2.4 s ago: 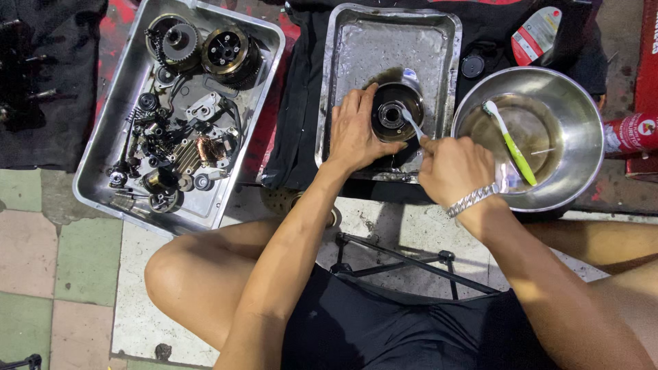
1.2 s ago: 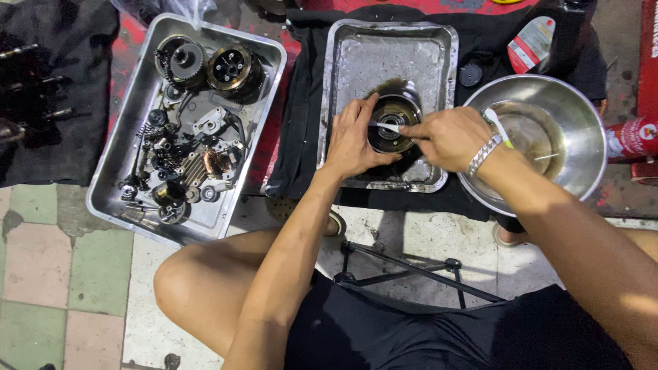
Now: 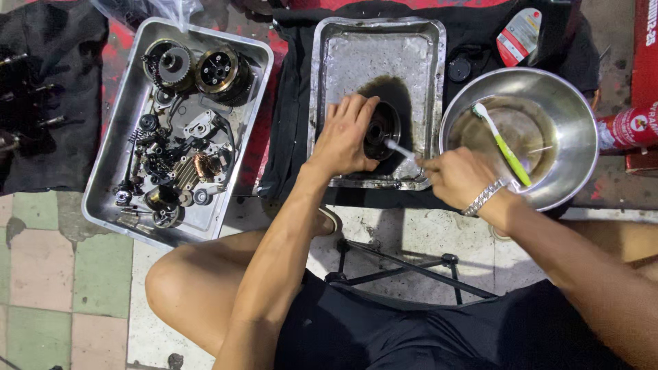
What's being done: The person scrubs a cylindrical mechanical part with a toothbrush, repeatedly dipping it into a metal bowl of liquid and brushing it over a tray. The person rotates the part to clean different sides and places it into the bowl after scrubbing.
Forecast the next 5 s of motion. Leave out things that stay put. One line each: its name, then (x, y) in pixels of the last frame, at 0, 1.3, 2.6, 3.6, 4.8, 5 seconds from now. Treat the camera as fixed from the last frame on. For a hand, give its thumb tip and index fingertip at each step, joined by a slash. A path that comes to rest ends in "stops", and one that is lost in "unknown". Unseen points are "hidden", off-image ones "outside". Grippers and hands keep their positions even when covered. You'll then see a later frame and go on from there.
round metal clutch drum: (378, 131) (380, 141) (381, 113) (376, 129) (380, 120) (383, 117)
gray and white toothbrush: (408, 155) (401, 169) (408, 153) (404, 150) (394, 160) (391, 157)
left hand: (373, 166)/(376, 97) (363, 173)/(382, 115) (376, 139)/(367, 95) (361, 144)/(369, 100) (359, 132)/(367, 99) (366, 137)/(372, 92)
right hand: (434, 171)/(419, 163) (415, 178)/(407, 171) (419, 165)/(415, 154) (419, 165)/(409, 154) (401, 171)/(396, 160) (401, 169)/(396, 158)

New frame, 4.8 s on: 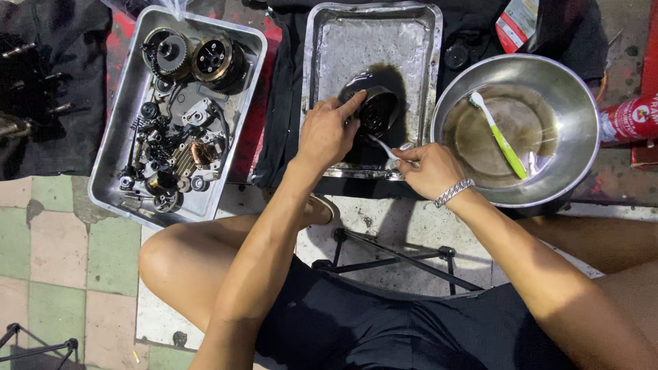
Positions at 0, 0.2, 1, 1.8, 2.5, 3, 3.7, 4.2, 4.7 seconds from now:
round metal clutch drum: (376, 111) (380, 107) (377, 114) (372, 118) (369, 124) (368, 124) (370, 118) stops
gray and white toothbrush: (391, 152) (388, 148) (394, 155) (412, 127) (423, 142) (421, 145) (387, 152) (368, 143) (371, 150)
left hand: (355, 123)/(362, 89) (363, 129)/(367, 82) (369, 108)/(370, 84) (361, 125)/(348, 111) (364, 159)/(361, 146) (347, 144)/(339, 138) (364, 120)/(367, 102) (360, 113)/(370, 95) (362, 117)/(375, 98)
right hand: (397, 163)/(393, 151) (398, 161)/(394, 150) (409, 170)/(403, 161) (423, 149)/(415, 132) (428, 159)/(427, 143) (425, 160)/(427, 144) (401, 185)/(397, 161) (382, 166)/(376, 151) (386, 180)/(380, 159)

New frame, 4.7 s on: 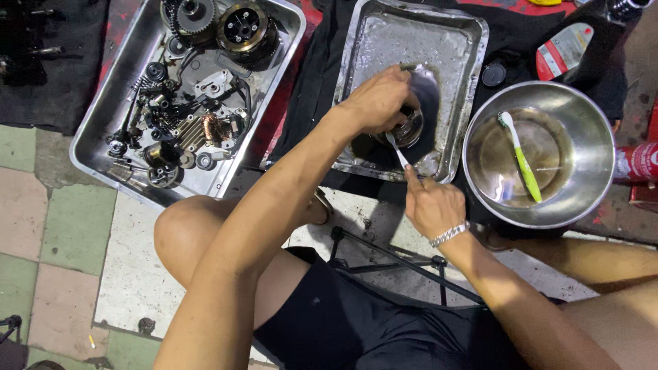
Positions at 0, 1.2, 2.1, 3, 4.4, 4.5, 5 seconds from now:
round metal clutch drum: (403, 122) (404, 124) (406, 123) (398, 123) (368, 170) (368, 171) (362, 166)
gray and white toothbrush: (401, 158) (420, 164) (425, 136) (447, 153) (423, 160) (422, 160) (421, 155)
left hand: (399, 123)/(417, 106) (409, 121)/(408, 104) (408, 121)/(409, 101) (377, 111)/(365, 114) (343, 154)/(357, 155) (341, 155)/(357, 157) (344, 152)/(367, 159)
right hand: (411, 191)/(408, 168) (431, 191)/(426, 171) (427, 160)/(426, 145) (454, 169)/(453, 155) (436, 186)/(434, 163) (436, 187)/(433, 164) (435, 182)/(432, 157)

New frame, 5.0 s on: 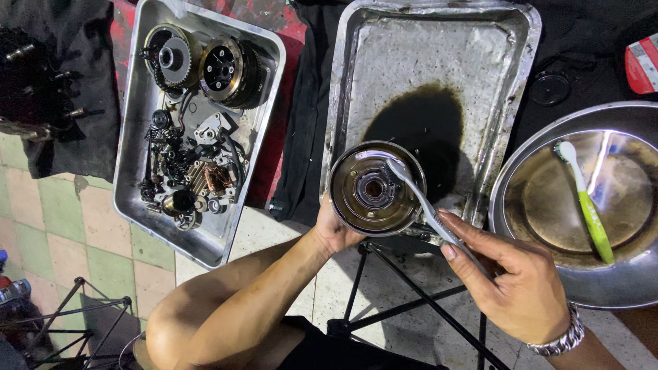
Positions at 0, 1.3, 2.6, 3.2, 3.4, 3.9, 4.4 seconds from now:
round metal clutch drum: (376, 189) (401, 202) (418, 168) (432, 159) (435, 149) (421, 176) (432, 182)
gray and white toothbrush: (430, 211) (439, 210) (430, 207) (460, 200) (459, 200) (450, 213) (471, 232)
left hand: (353, 176)/(380, 183) (359, 189)/(379, 187) (377, 173)/(392, 180) (398, 157)/(393, 148) (403, 147)/(400, 141) (411, 176)/(405, 148) (403, 184)/(410, 146)
right hand: (448, 252)/(445, 215) (456, 249)/(453, 212) (443, 246)/(437, 215) (465, 223)/(467, 194) (458, 222)/(460, 191) (451, 237)/(454, 203) (474, 264)/(475, 227)

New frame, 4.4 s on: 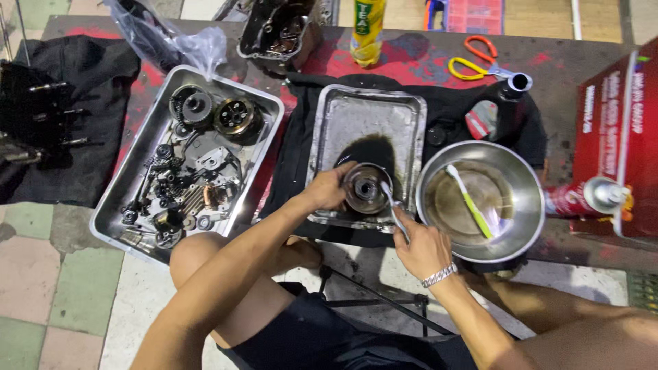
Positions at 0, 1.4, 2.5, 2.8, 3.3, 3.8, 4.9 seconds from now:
round metal clutch drum: (367, 188) (371, 186) (380, 183) (386, 180) (386, 181) (384, 183) (381, 184)
gray and white toothbrush: (394, 209) (379, 184) (372, 189) (379, 200) (382, 208) (377, 195) (378, 185)
left hand: (348, 188)/(352, 165) (350, 179)/(367, 160) (359, 180)/(372, 163) (372, 173)/(375, 159) (370, 174)/(375, 160) (366, 175)/(376, 159) (355, 185)/(374, 162)
right hand: (397, 230)/(396, 207) (386, 209)/(380, 190) (377, 216)/(374, 194) (384, 227)/(380, 205) (393, 234)/(387, 211) (387, 216)/(382, 202) (388, 208)/(380, 190)

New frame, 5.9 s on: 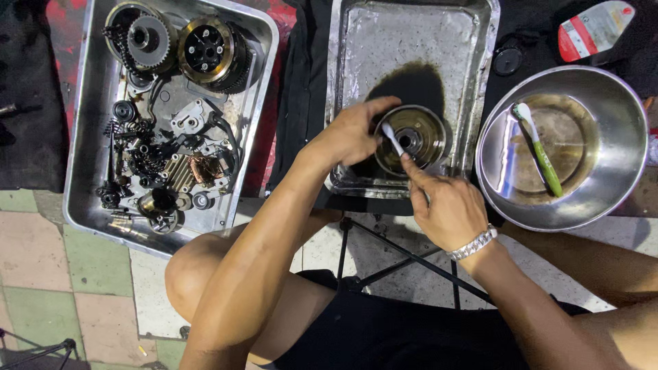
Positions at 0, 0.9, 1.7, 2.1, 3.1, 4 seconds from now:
gray and white toothbrush: (402, 152) (408, 148) (408, 153) (419, 139) (409, 146) (411, 147)
left hand: (379, 138)/(401, 96) (382, 129)/(400, 104) (387, 120)/(388, 103) (380, 138)/(401, 97) (387, 129)/(387, 105) (386, 122)/(398, 104)
right hand: (412, 185)/(402, 154) (420, 180)/(408, 153) (423, 180)/(412, 154) (425, 170)/(422, 145) (421, 180)/(410, 153) (421, 179)/(412, 151)

